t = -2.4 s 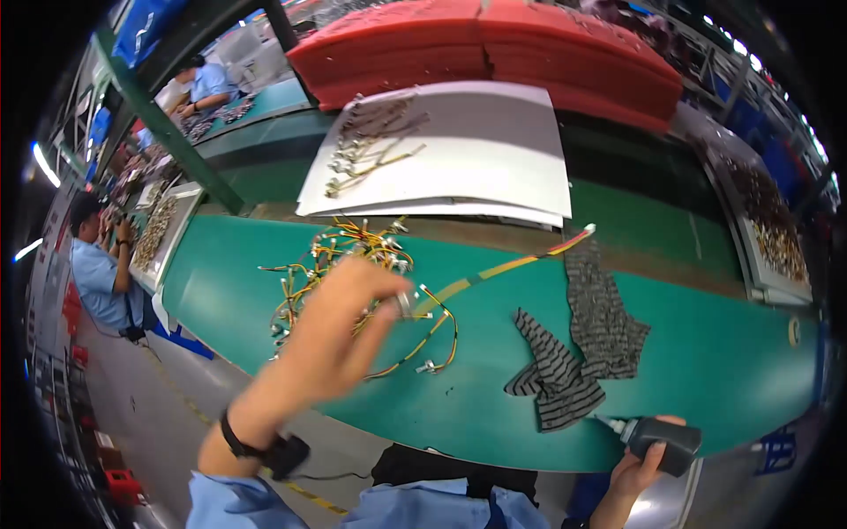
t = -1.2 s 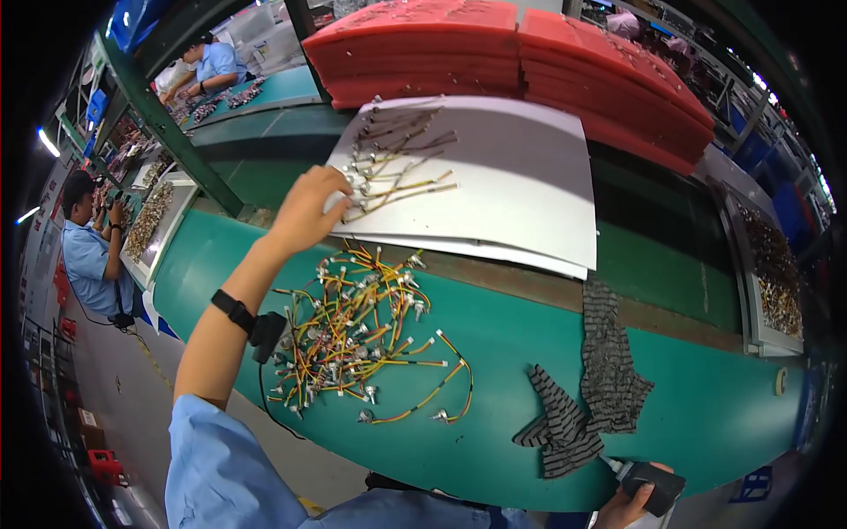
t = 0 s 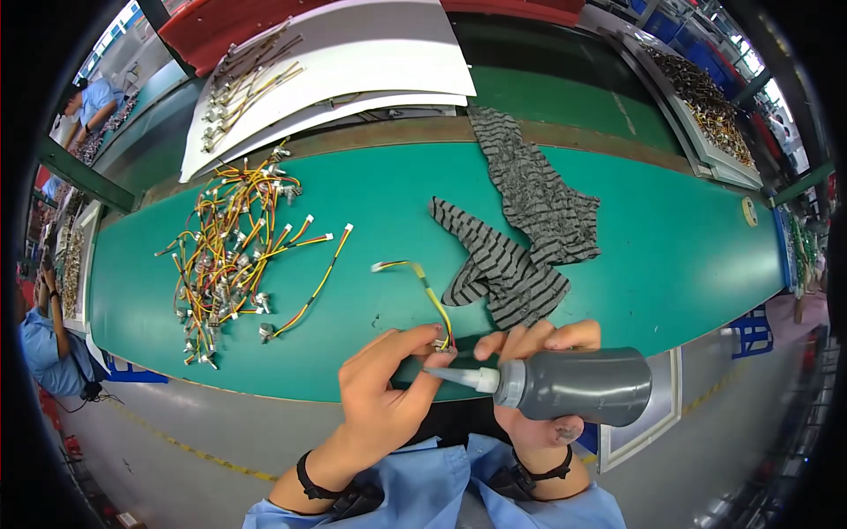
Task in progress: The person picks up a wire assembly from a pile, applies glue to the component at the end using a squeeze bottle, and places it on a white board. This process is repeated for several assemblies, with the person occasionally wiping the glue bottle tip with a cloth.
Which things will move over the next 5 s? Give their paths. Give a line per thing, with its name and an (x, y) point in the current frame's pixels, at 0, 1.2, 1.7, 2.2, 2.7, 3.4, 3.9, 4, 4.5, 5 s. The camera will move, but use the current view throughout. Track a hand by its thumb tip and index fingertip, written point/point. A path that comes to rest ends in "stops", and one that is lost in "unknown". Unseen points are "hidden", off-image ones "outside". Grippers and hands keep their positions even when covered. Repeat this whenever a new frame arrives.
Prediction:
dark squeeze glue bottle: (569, 385) (569, 397) (570, 397) (570, 397) (573, 400) (579, 412) (572, 429) (571, 428) (572, 429) (561, 419)
yellow-red wire assembly with metal component: (426, 286) (397, 334) (393, 334) (390, 331) (388, 331) (394, 384) (405, 411) (406, 411) (396, 390) (394, 341)
left hand: (436, 356)/(429, 331) (434, 373)/(432, 351) (445, 366)/(435, 352) (444, 368)/(431, 354) (441, 373)/(428, 356) (444, 376)/(440, 367) (443, 384)/(449, 376) (443, 385)/(449, 376) (444, 380)/(446, 374) (441, 372)/(433, 356)
right hand: (581, 434)/(552, 337) (577, 451)/(580, 362) (574, 446)/(580, 364) (573, 446)/(579, 367) (571, 453)/(579, 370) (576, 432)/(595, 377) (572, 409)/(582, 400) (572, 406)/(582, 400) (566, 402)/(582, 403) (534, 390)/(573, 388)

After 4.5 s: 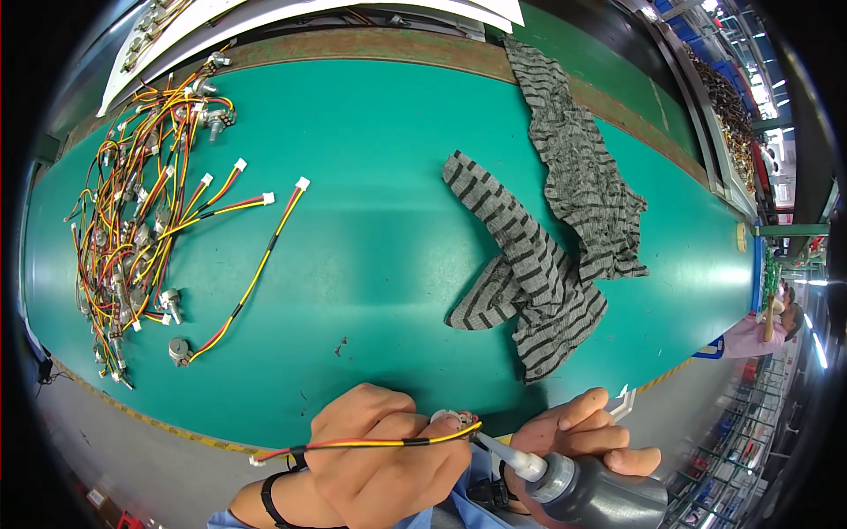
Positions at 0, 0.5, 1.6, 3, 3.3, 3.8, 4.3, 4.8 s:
dark squeeze glue bottle: (596, 492) (592, 487) (592, 494) (613, 483) (602, 481) (602, 481) (604, 480) (616, 466)
yellow-red wire assembly with metal component: (373, 443) (370, 382) (379, 376) (413, 326) stops
left hand: (437, 423)/(446, 424) (436, 418)/(437, 416) (430, 429)/(421, 416) (443, 419)/(447, 402) (437, 419)/(440, 402) stops
right hand: (595, 464)/(605, 458) (564, 453)/(603, 447) (582, 473)/(601, 458) (572, 528)/(626, 440) (559, 519)/(613, 439) (559, 520)/(614, 441) (560, 523)/(616, 439) outside/(629, 415)

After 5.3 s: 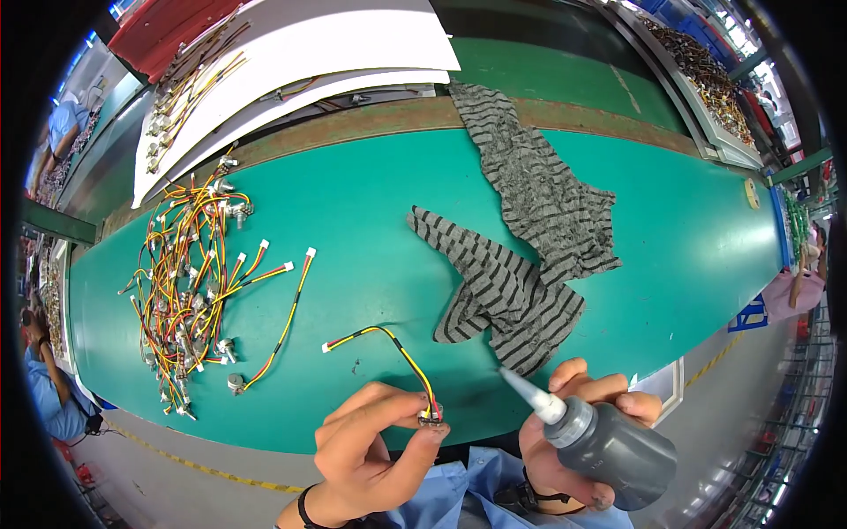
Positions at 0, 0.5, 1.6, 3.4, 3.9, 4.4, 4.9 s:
dark squeeze glue bottle: (606, 447) (573, 441) (634, 427) (658, 316) (714, 327) (682, 331) (672, 325)
yellow-red wire assembly with metal component: (397, 344) (400, 346) (394, 365) (522, 311) (520, 312) (327, 268) (191, 49)
gray cloth with black stripes: (506, 288) (506, 288) (506, 288) (539, 319) (551, 317) stops
left hand: (430, 421)/(422, 399) (433, 424)/(422, 404) (445, 427)/(437, 412) (533, 368)/(532, 349) (539, 369)/(535, 340) (337, 389)/(344, 358) (133, 148)/(155, 107)
right hand: (604, 515)/(633, 389) (548, 494)/(610, 374) (608, 470)/(680, 368) (627, 329)/(640, 306) (698, 332)/(695, 312) (691, 336)/(675, 300) (679, 326)/(669, 294)

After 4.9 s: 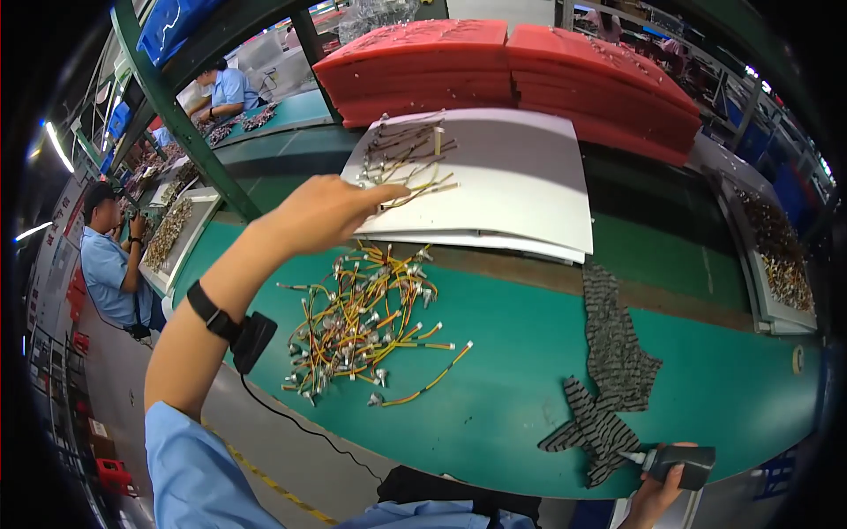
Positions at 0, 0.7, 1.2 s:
yellow-red wire assembly with metal component: (431, 168) (412, 120) (412, 131)
left hand: (369, 212)/(393, 193) (380, 145)/(386, 139) (381, 153)/(385, 143)
right hand: (680, 464)/(684, 442) (678, 469)/(681, 455) (676, 476)/(671, 466)

